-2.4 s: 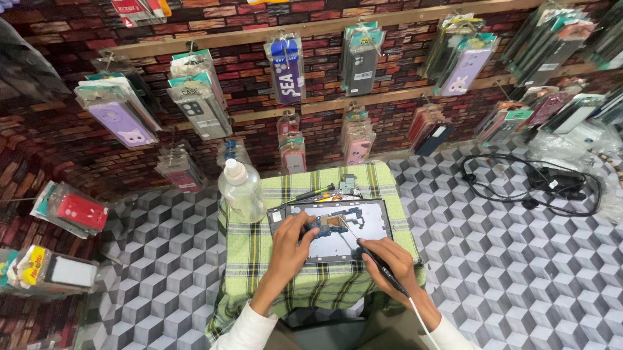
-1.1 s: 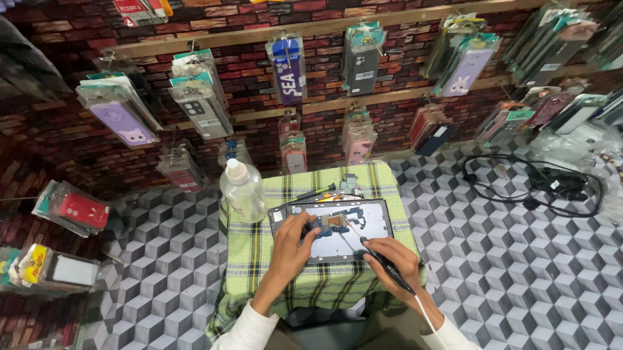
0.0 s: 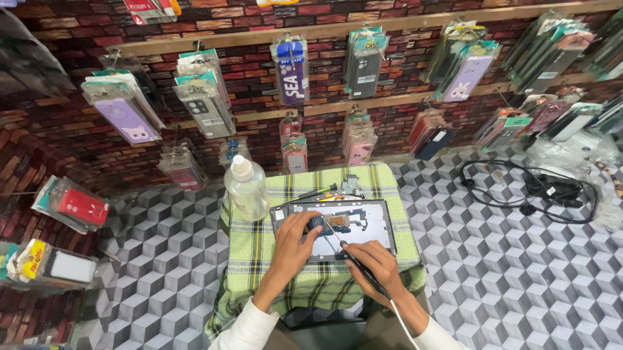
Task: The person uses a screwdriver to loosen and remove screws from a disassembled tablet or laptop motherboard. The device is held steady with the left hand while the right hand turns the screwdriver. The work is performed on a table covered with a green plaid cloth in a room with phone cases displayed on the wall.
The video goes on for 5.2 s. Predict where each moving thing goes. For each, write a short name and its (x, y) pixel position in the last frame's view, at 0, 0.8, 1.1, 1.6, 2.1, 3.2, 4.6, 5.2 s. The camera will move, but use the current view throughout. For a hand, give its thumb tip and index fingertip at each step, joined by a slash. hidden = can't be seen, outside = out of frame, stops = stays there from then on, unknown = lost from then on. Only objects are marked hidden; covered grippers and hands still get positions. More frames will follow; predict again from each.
black soldering iron with white cord: (358, 262) (370, 261) (377, 256) (377, 256) (364, 261) stops
left hand: (320, 229)/(318, 214) (321, 227)/(315, 220) (322, 227)/(314, 228) (325, 236)/(317, 206) (327, 240)/(321, 211) stops
right hand: (349, 260)/(347, 245) (359, 256)/(360, 242) (367, 253)/(369, 239) (366, 252)/(367, 238) (355, 259)/(353, 245) stops

